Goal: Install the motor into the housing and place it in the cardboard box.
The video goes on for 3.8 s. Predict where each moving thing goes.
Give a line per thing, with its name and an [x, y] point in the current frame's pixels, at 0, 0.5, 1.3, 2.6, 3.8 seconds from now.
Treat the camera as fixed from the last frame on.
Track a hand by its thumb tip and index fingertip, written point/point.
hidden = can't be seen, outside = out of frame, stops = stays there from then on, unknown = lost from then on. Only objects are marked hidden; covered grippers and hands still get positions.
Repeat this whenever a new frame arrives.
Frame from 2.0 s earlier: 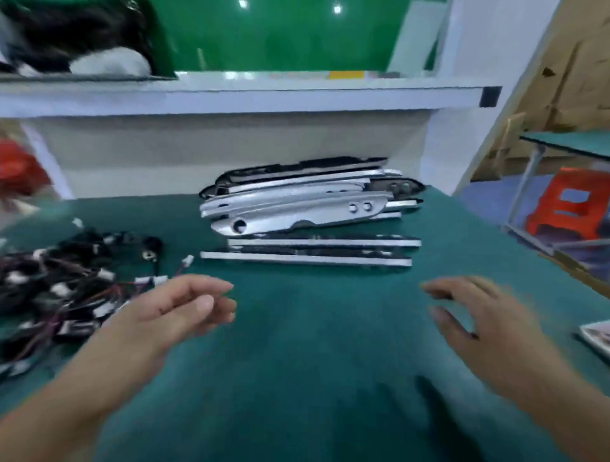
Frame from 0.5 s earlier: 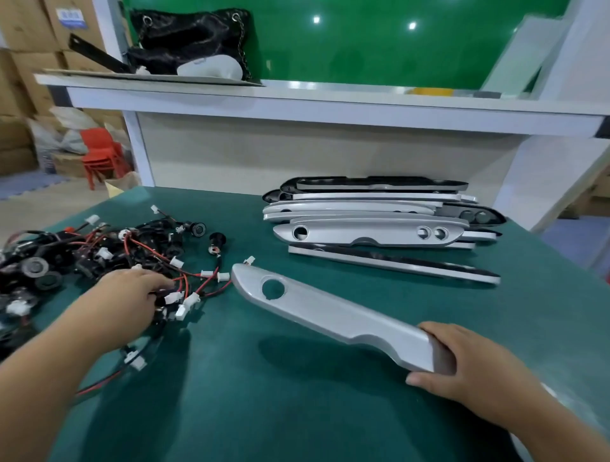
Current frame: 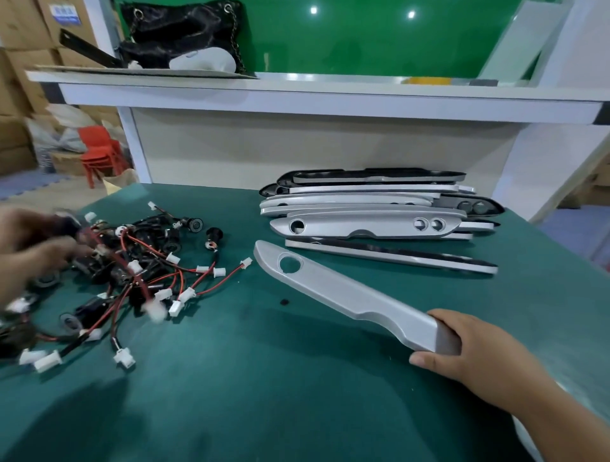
black wired motor: [143, 251] [119, 169] [232, 238] [265, 277] [272, 290]
right hand: [407, 356]/[418, 322] [403, 357]/[415, 324] [403, 354]/[413, 311] [319, 307]/[318, 266] [277, 286]/[318, 291]

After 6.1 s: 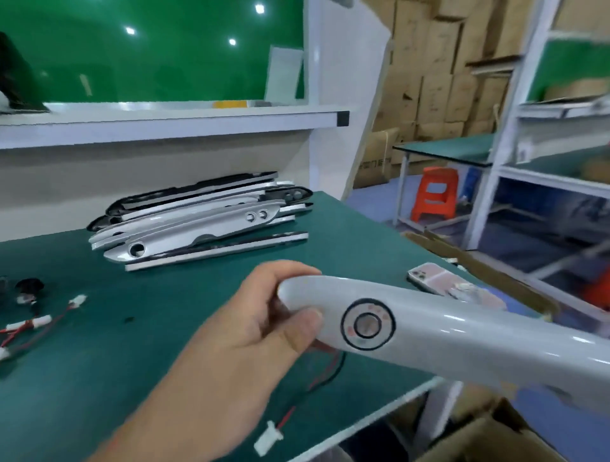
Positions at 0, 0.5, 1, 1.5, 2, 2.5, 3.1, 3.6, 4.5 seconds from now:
silver plastic housing: [505, 348] outside hidden hidden hidden hidden hidden hidden hidden
black wired motor: [368, 325] outside hidden hidden hidden hidden hidden hidden hidden
silver plastic housing: [219, 251] [219, 251] [219, 251] [219, 251] [232, 249] [241, 267] [212, 288] [223, 275] [243, 265]
gold-faced wired motor: [29, 290] [29, 290] [29, 290] [29, 290] [29, 290] [29, 290] [29, 290] outside outside
left hand: [320, 331]/[322, 283] outside outside/[407, 413] [72, 323]/[85, 305] [84, 329]/[93, 316] [87, 325]/[69, 292] [6, 315]/outside [34, 334]/[26, 348] [17, 289]/outside

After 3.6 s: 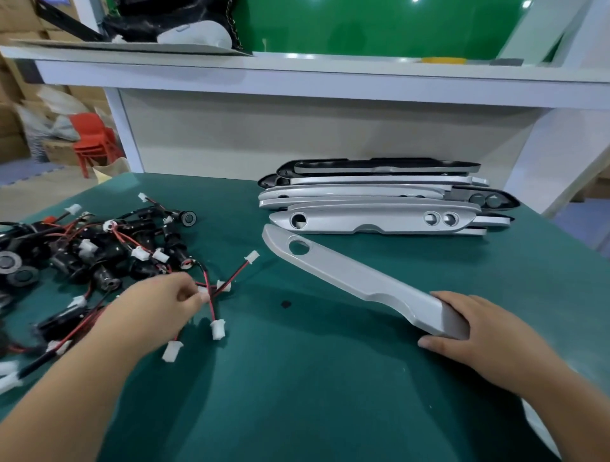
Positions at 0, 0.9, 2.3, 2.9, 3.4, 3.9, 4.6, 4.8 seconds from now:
silver plastic housing: [400, 297] [429, 292] [391, 300] [423, 332] [429, 331] [427, 326] [435, 332] [436, 332]
gold-faced wired motor: [177, 253] [184, 243] [244, 283] [301, 305] [306, 300] [311, 302] [313, 320] [313, 321]
left hand: [204, 289]/[196, 301] [204, 246]/[190, 230] [248, 269]/[239, 238] [286, 289]/[281, 250] [282, 287]/[280, 246] [301, 304]/[290, 245] [305, 316]/[297, 278] [305, 316]/[298, 284]
right hand: [417, 338]/[423, 291] [423, 321]/[445, 275] [407, 330]/[420, 276] [299, 331]/[308, 292] [289, 330]/[295, 283] [312, 322]/[307, 264] [313, 339]/[330, 298] [306, 346]/[330, 301]

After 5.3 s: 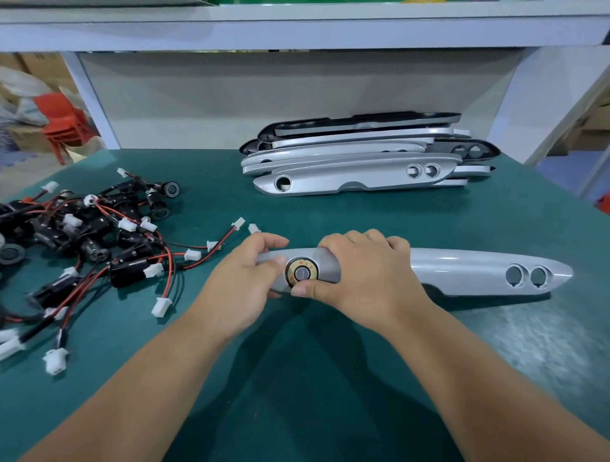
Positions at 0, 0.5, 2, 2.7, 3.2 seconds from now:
silver plastic housing: [419, 270] [414, 272] [428, 282] [429, 281] [426, 273]
gold-faced wired motor: [301, 272] [300, 272] [313, 251] [310, 247] [298, 237]
left hand: [286, 252]/[293, 243] [275, 250]/[288, 250] [287, 239]/[307, 239] [278, 236]/[299, 233] [263, 225]/[288, 227]
right hand: [290, 285]/[316, 257] [287, 280]/[318, 260] [313, 222]/[349, 252] [308, 238]/[336, 256] [299, 248]/[301, 219]

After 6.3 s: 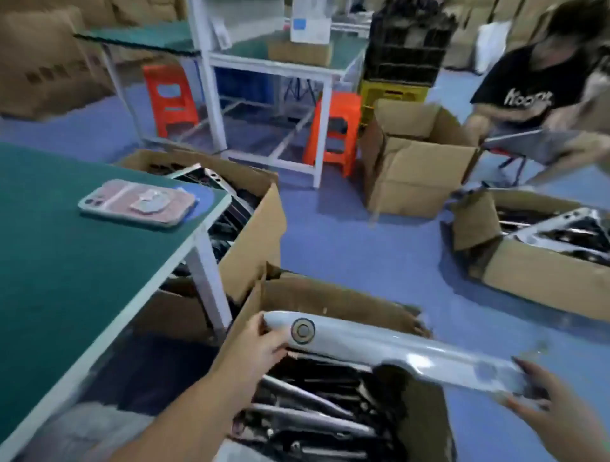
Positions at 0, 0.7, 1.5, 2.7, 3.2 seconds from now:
left hand: [289, 338]/[290, 327] outside unknown
right hand: [493, 402]/[503, 364] [256, 303]/[250, 270] outside outside outside

